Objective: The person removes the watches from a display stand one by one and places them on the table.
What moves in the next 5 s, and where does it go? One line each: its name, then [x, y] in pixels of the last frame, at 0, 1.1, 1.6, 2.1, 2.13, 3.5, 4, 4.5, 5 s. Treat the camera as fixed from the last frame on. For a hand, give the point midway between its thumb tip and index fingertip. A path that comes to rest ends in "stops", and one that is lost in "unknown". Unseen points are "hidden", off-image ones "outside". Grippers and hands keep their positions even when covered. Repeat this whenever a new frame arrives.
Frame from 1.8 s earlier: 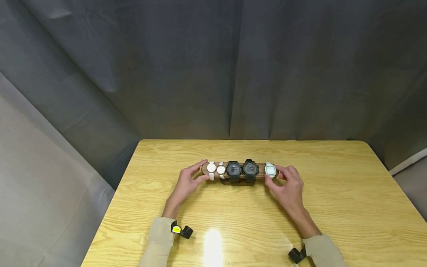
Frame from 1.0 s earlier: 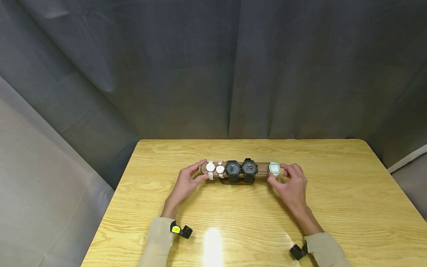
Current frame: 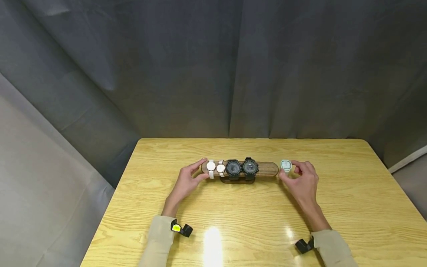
pale mint-green digital watch: [286, 166] [289, 169] [288, 169] [288, 171] [288, 171] [291, 171] [291, 172] [291, 172] [296, 171]

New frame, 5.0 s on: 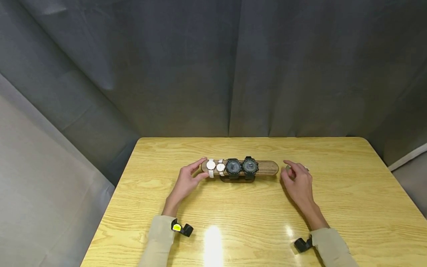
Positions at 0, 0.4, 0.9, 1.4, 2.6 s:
right hand: [288, 164] [289, 161] [285, 162] [278, 164] [269, 169]

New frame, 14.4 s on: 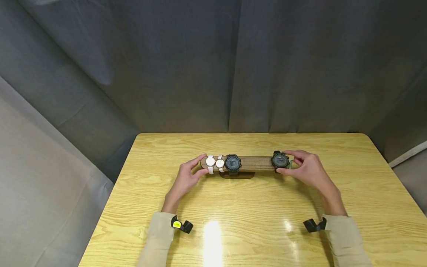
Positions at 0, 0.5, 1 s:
chunky black sports watch: [280, 161] [284, 161] [290, 159]
right hand: [283, 161] [287, 160] [293, 159]

